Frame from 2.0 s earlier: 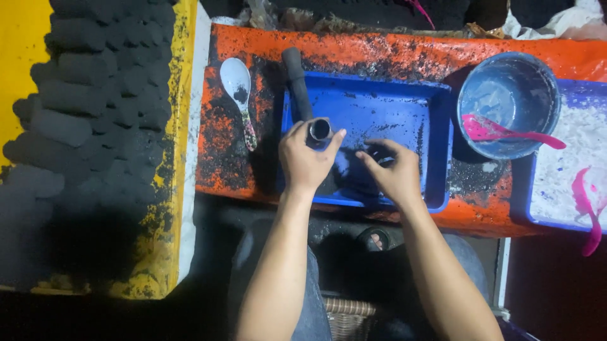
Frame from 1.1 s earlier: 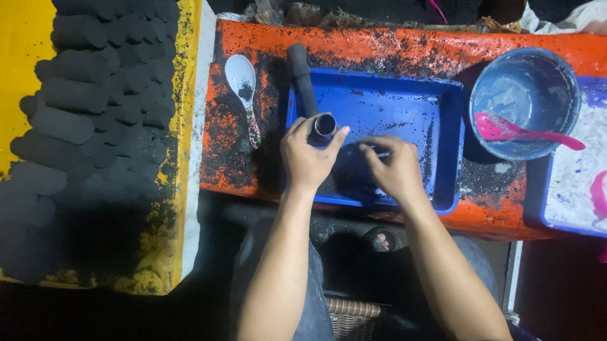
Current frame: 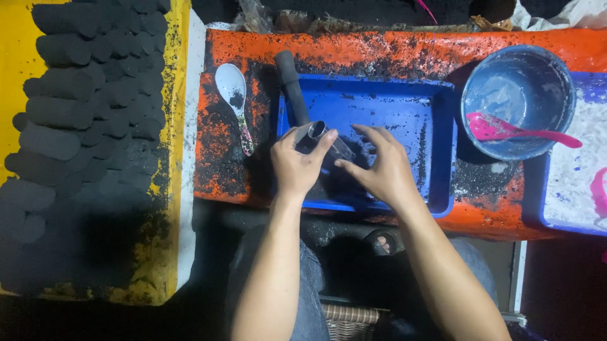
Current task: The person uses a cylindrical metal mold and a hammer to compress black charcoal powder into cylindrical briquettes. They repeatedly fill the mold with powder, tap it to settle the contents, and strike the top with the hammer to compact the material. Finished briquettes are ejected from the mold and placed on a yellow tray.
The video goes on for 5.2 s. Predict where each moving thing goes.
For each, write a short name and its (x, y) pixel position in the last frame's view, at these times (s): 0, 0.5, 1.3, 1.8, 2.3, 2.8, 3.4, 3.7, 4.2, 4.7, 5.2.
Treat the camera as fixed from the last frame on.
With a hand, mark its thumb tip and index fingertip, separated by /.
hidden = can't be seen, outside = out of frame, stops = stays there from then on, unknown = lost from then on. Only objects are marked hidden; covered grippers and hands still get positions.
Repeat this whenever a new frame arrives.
cylindrical metal mold: (312, 135) (332, 145) (325, 145) stops
left hand: (338, 132)/(323, 130) (349, 152)/(337, 131) (340, 152)/(337, 128) (339, 150)/(333, 128) (337, 151)/(332, 130) (340, 155)/(331, 131) (342, 153)/(323, 122) (335, 150)/(325, 124) (333, 151)/(326, 129) stops
right hand: (339, 162)/(352, 126) (333, 156)/(336, 138) (317, 190)/(321, 186) (318, 192)/(322, 191) (320, 185)/(326, 190) (319, 180)/(325, 177) (313, 187)/(317, 186) (348, 168)/(347, 159) (331, 138)/(328, 123) (341, 133)/(333, 122) (336, 193)/(327, 186)

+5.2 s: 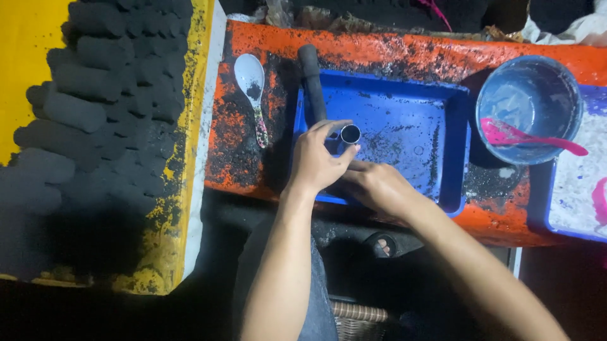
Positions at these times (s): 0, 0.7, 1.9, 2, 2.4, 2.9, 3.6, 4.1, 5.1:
right hand: (352, 190)/(344, 183) (344, 187)/(354, 194) (357, 133)/(348, 120) (366, 128)/(359, 115) (355, 187)/(345, 186) (326, 180)/(325, 179) (330, 176)/(330, 177) (332, 177)/(334, 180) (360, 134)/(350, 124)

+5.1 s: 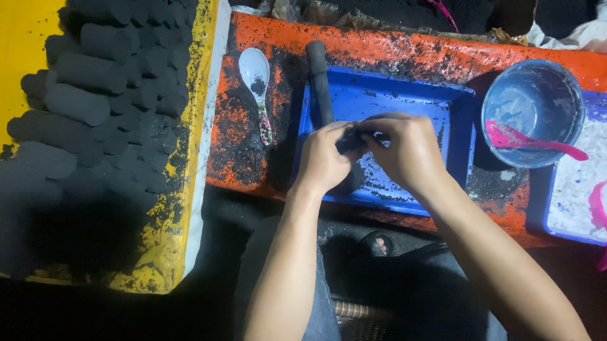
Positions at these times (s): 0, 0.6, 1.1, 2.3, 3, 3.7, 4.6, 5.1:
right hand: (367, 134)/(358, 123) (372, 173)/(368, 159) (361, 188)/(360, 191) (365, 133)/(360, 127) (369, 197)/(363, 181) (381, 195)/(380, 199) (388, 126)/(370, 110) (381, 153)/(360, 142)

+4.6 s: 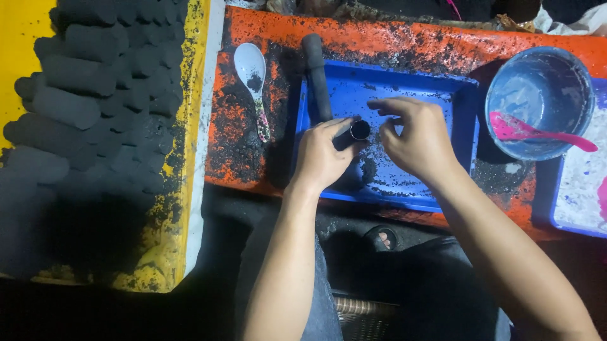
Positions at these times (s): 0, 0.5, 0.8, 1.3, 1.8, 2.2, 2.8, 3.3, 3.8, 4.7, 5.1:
right hand: (387, 120)/(368, 105) (380, 148)/(358, 137) (376, 144)/(356, 135) (380, 198)/(368, 171) (335, 188)/(329, 187) (321, 194)/(327, 195) (320, 195)/(322, 194) (310, 195)/(325, 199) (349, 200)/(357, 198) (359, 179)/(361, 174) (364, 179)/(363, 177)

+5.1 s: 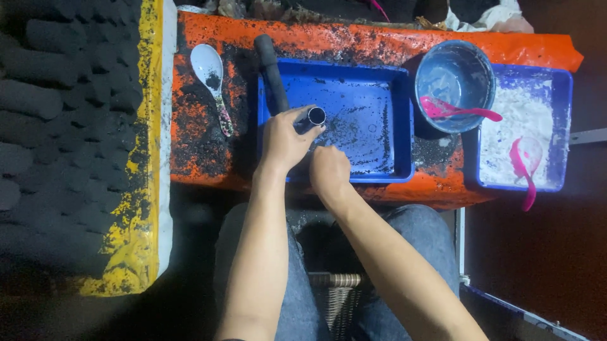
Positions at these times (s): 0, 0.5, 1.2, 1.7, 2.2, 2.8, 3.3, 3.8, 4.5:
right hand: (324, 165)/(323, 163) (326, 165)/(324, 164) (328, 116)/(327, 108) (327, 103)/(321, 95) (331, 133)/(316, 121) (328, 136)/(316, 124) (325, 173)/(337, 163) (334, 172)/(335, 169) (337, 161)/(337, 155)

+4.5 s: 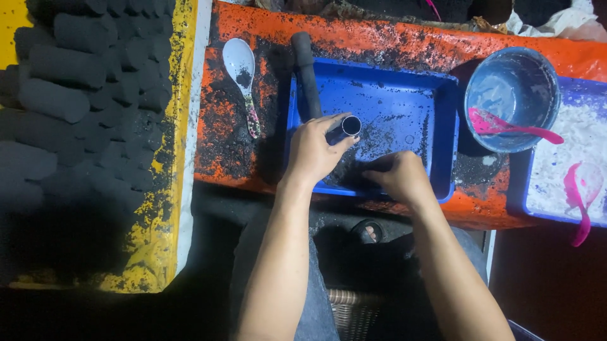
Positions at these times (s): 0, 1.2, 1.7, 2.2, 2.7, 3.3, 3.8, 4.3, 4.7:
dark tamping rod: (307, 76) (301, 79) (386, 61) (383, 108) (386, 114) (379, 105) (380, 106) (363, 117) (355, 122)
left hand: (356, 136)/(348, 116) (343, 134)/(348, 119) (355, 136)/(347, 117) (353, 138)/(347, 114) (351, 140)/(350, 116) (355, 139)/(349, 121) (353, 137)/(347, 123) (352, 139)/(347, 125) (354, 143)/(346, 126)
right hand: (368, 175)/(368, 167) (283, 49)/(318, 57) (391, 53)/(414, 27) (389, 105)/(406, 87) (389, 118)/(402, 87) (380, 114)/(381, 74) (370, 113)/(390, 80) (358, 127)/(370, 99) (345, 149)/(353, 124)

